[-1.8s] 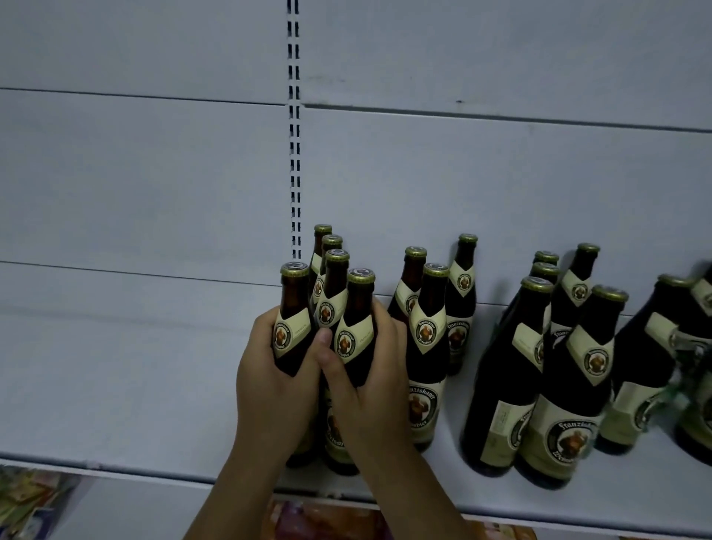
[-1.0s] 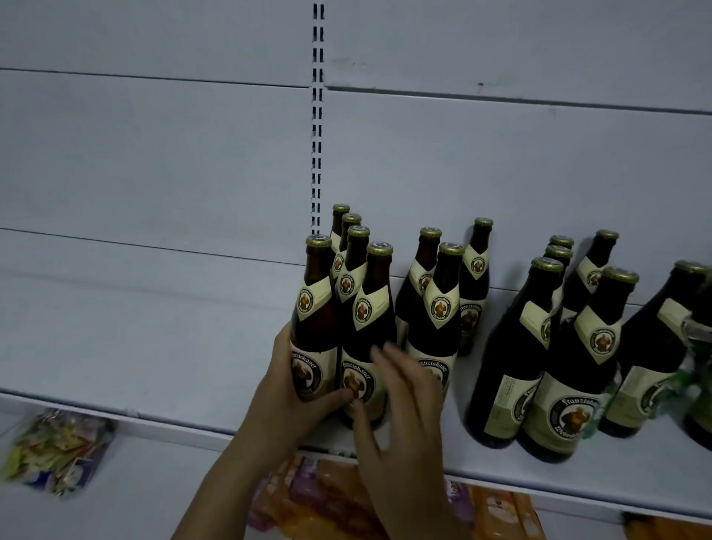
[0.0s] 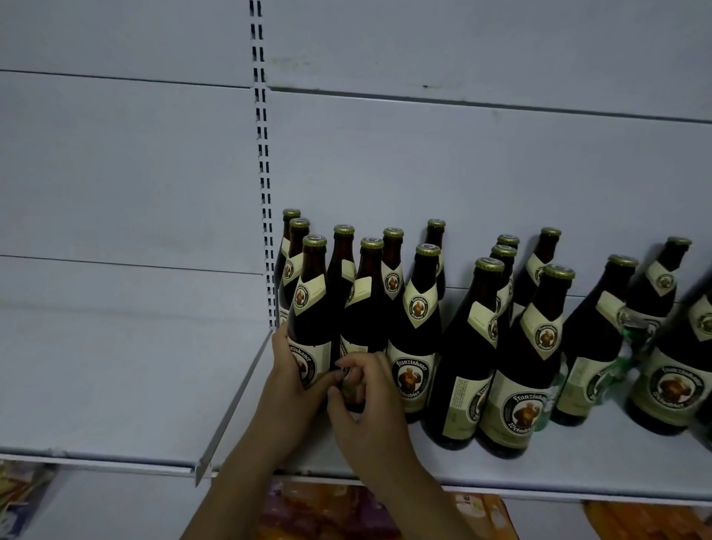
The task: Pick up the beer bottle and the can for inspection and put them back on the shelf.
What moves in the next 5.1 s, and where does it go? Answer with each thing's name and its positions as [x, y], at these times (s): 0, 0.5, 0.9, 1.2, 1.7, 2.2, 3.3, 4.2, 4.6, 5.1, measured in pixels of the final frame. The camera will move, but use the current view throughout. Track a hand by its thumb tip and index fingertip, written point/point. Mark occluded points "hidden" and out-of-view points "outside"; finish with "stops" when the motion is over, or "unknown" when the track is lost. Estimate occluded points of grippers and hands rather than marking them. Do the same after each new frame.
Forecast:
green Snow beer can: hidden [549, 391] [549, 391] [549, 391] [549, 391] hidden [564, 389] outside outside outside
green Snow beer can: hidden hidden hidden hidden [671, 358] [668, 364] [633, 381] outside outside hidden
right hand: [335, 383]/[336, 369] [335, 378]/[337, 364] [363, 408]/[360, 401] [513, 405]/[512, 402] [641, 391]/[644, 380] [638, 377]/[631, 327] [623, 361]/[596, 324] outside outside unknown

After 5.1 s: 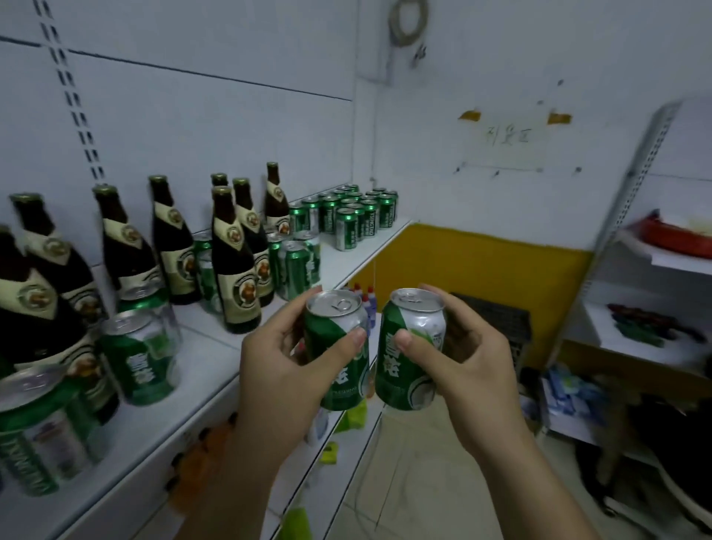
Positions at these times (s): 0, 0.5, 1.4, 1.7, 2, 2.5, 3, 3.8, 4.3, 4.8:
green Snow beer can: [337, 351] [422, 274] [346, 215] [317, 219] [296, 233] [290, 234] stops
green Snow beer can: [409, 349] [475, 272] [365, 231] [348, 233] [330, 237] [319, 239] [314, 227] stops
green Snow beer can: [294, 271] [294, 271] [294, 271] [294, 271] [294, 271] [294, 271] [294, 271] [305, 263] [304, 262] [333, 247]
green Snow beer can: [308, 258] [308, 258] [308, 258] [308, 258] [308, 258] [308, 258] [308, 258] [317, 249] [316, 249] [343, 239]
left hand: [360, 341]/[338, 295] [436, 265]/[407, 238] [358, 214]/[338, 192] [329, 210]/[309, 194] [305, 223]/[289, 216] [299, 226]/[282, 208] [333, 219]/[315, 210] [314, 275]/[284, 255] [314, 279]/[281, 261] [333, 268]/[303, 248]
right hand: [401, 340]/[418, 289] [469, 267]/[471, 237] [360, 228]/[358, 210] [341, 234]/[337, 216] [326, 235]/[315, 217] [317, 237]/[306, 219] [335, 221]/[321, 196] [317, 249]/[302, 225] [313, 264]/[305, 225] [336, 256]/[330, 222]

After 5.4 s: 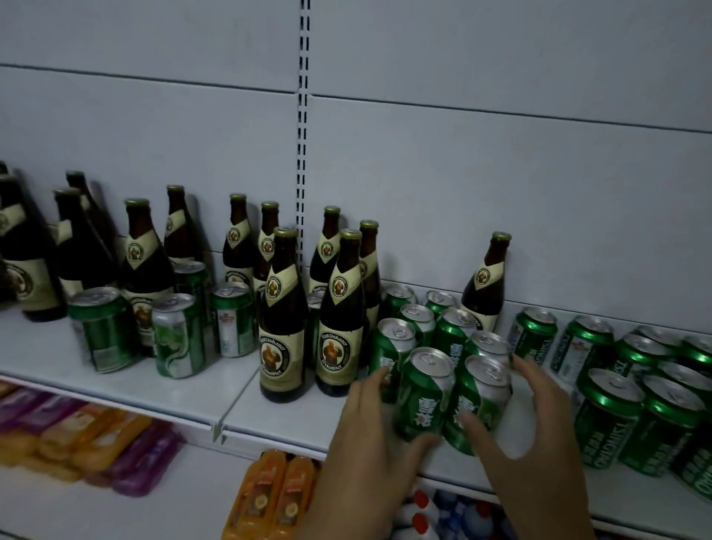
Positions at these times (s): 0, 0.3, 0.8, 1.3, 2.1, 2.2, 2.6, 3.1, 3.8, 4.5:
brown Franziskaner beer bottle: [283, 318] [283, 318] [285, 317] [192, 322] outside outside outside outside outside outside
brown Franziskaner beer bottle: [342, 315] [342, 315] [338, 315] [274, 309] outside outside outside outside outside outside
left hand: [439, 435]/[404, 370] [282, 311]/[255, 281] [308, 324]/[293, 280] [219, 317]/[191, 261] outside outside outside outside outside outside
right hand: [458, 416]/[504, 362] [351, 301]/[374, 265] [314, 304]/[335, 265] [241, 256]/[255, 239] outside outside outside outside outside outside

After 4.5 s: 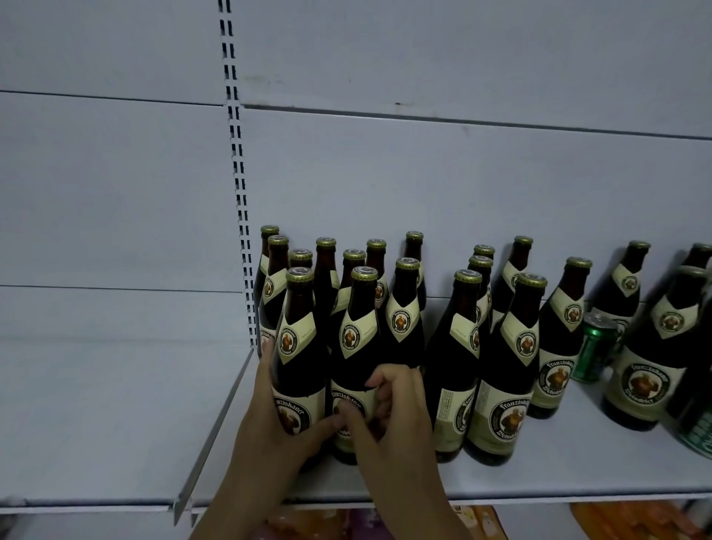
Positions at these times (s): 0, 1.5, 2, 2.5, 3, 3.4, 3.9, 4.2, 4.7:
brown Franziskaner beer bottle: [299, 367] [307, 333] [307, 333] [307, 333] hidden hidden hidden hidden hidden
brown Franziskaner beer bottle: [356, 365] [359, 331] [359, 331] hidden hidden hidden hidden hidden hidden
left hand: [350, 420]/[290, 334] [355, 403]/[300, 336] [548, 539]/[468, 388] outside outside outside/[694, 370] outside outside outside
right hand: [345, 403]/[366, 390] [354, 414]/[363, 379] [534, 532]/[560, 408] outside outside outside outside outside outside

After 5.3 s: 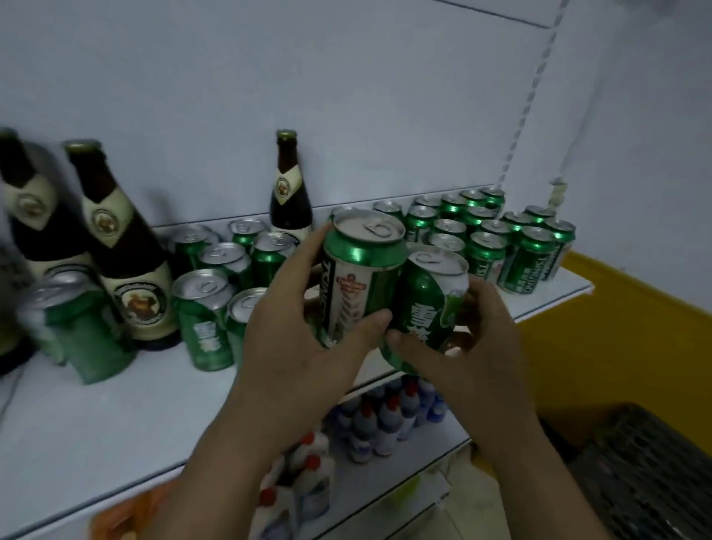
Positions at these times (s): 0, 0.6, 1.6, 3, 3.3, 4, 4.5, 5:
green Tsingtao beer can: [360, 278] [27, 442] outside [424, 191] [384, 221] [404, 228] hidden hidden
green Snow beer can: [425, 310] [239, 406] [114, 376] [138, 363] stops
left hand: [386, 313]/[340, 221] [97, 468]/outside outside [449, 203]/[419, 154] [407, 238]/[377, 208] [425, 224]/[389, 201] [171, 195]/[140, 165] [147, 193]/[133, 215]
right hand: [393, 337]/[435, 277] [205, 469]/[232, 349] [113, 432]/[162, 319] [545, 370]/[555, 267] [547, 360]/[552, 260] [528, 334]/[530, 244] [313, 185]/[329, 144] [267, 171]/[274, 171]

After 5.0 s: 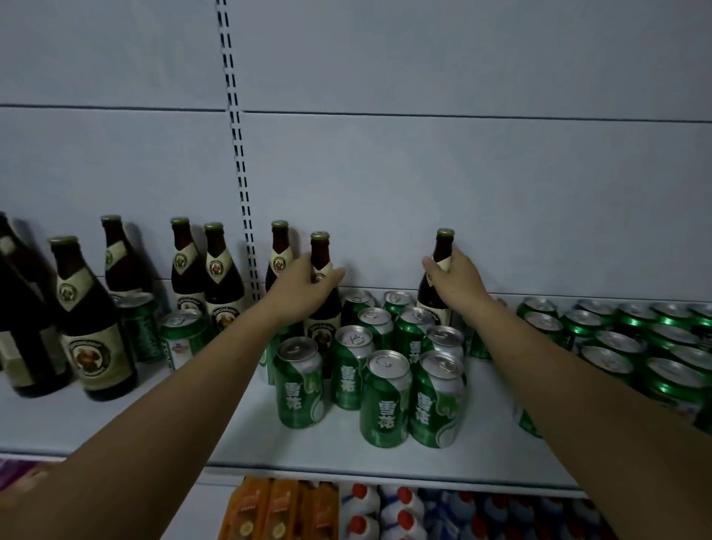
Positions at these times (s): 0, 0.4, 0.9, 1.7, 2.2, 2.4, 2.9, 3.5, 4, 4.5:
brown Franziskaner beer bottle: [322, 306] [321, 257] [199, 202] hidden outside outside outside outside outside outside
brown Franziskaner beer bottle: [437, 289] [469, 238] [397, 228] outside outside outside outside outside outside outside
left hand: [341, 267]/[329, 279] [343, 210]/[334, 215] [228, 102]/[224, 127] outside outside outside outside outside outside outside
right hand: [425, 258]/[430, 258] [453, 190]/[455, 192] [367, 119]/[368, 136] outside outside outside outside outside outside outside

